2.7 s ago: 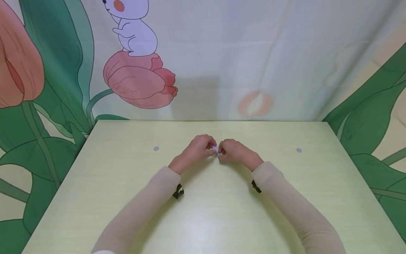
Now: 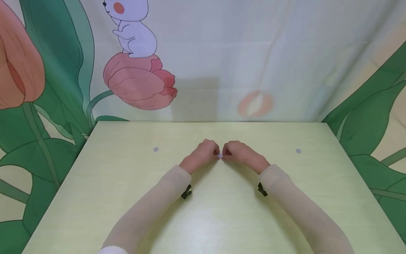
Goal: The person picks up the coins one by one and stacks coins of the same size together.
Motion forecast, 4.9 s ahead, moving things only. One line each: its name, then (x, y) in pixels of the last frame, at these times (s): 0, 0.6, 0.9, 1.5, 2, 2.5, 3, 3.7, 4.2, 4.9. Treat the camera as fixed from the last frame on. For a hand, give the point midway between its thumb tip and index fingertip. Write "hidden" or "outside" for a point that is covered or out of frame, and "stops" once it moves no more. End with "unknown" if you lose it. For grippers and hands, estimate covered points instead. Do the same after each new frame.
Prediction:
small silver coin: (299, 151) (299, 151) (299, 151) (299, 151) (298, 151) (300, 151) (297, 151) (295, 150) (292, 150) (286, 149)
right hand: (218, 152) (246, 147) (267, 149) (287, 148) (283, 149) (285, 149) (282, 149) (281, 150) (280, 149) (274, 148)

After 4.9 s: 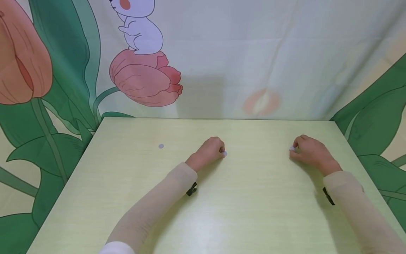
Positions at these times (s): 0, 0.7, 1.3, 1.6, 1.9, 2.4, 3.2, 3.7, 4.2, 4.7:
small silver coin: (292, 148) (285, 148) (281, 148) (280, 149) (278, 149) (272, 151) (262, 145) (256, 149) (245, 151) (236, 153)
right hand: (279, 147) (273, 147) (270, 147) (268, 147) (267, 147) (261, 148) (253, 145) (248, 148) (238, 150) (229, 151)

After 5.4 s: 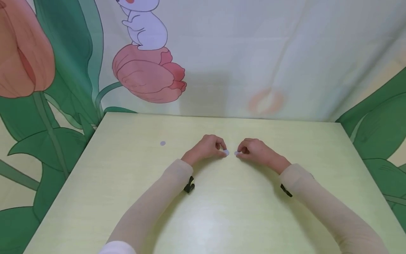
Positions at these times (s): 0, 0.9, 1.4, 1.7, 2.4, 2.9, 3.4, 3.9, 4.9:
small silver coin: (162, 143) (162, 143) (162, 143) (163, 143) (163, 143) (165, 144) (168, 139) (173, 137) (182, 141)
left hand: (219, 150) (180, 131) (163, 140) (164, 140) (165, 141) (165, 142) (169, 138) (172, 137) (180, 141)

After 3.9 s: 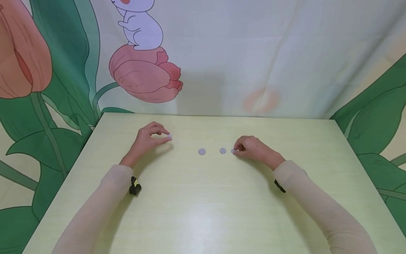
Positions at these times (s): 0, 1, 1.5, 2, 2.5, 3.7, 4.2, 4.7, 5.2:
small silver coin: (170, 136) (179, 140) (186, 138) (192, 138) (200, 139) (214, 143) (219, 144) stops
left hand: (169, 136) (177, 140) (184, 138) (189, 138) (196, 139) (209, 143) (213, 143) stops

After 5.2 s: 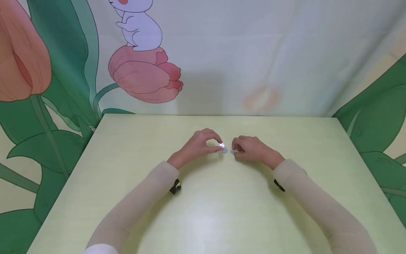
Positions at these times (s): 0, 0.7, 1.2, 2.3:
small silver coin: (222, 145) (222, 146) (228, 146) (233, 150)
left hand: (215, 145) (215, 145) (221, 145) (226, 148)

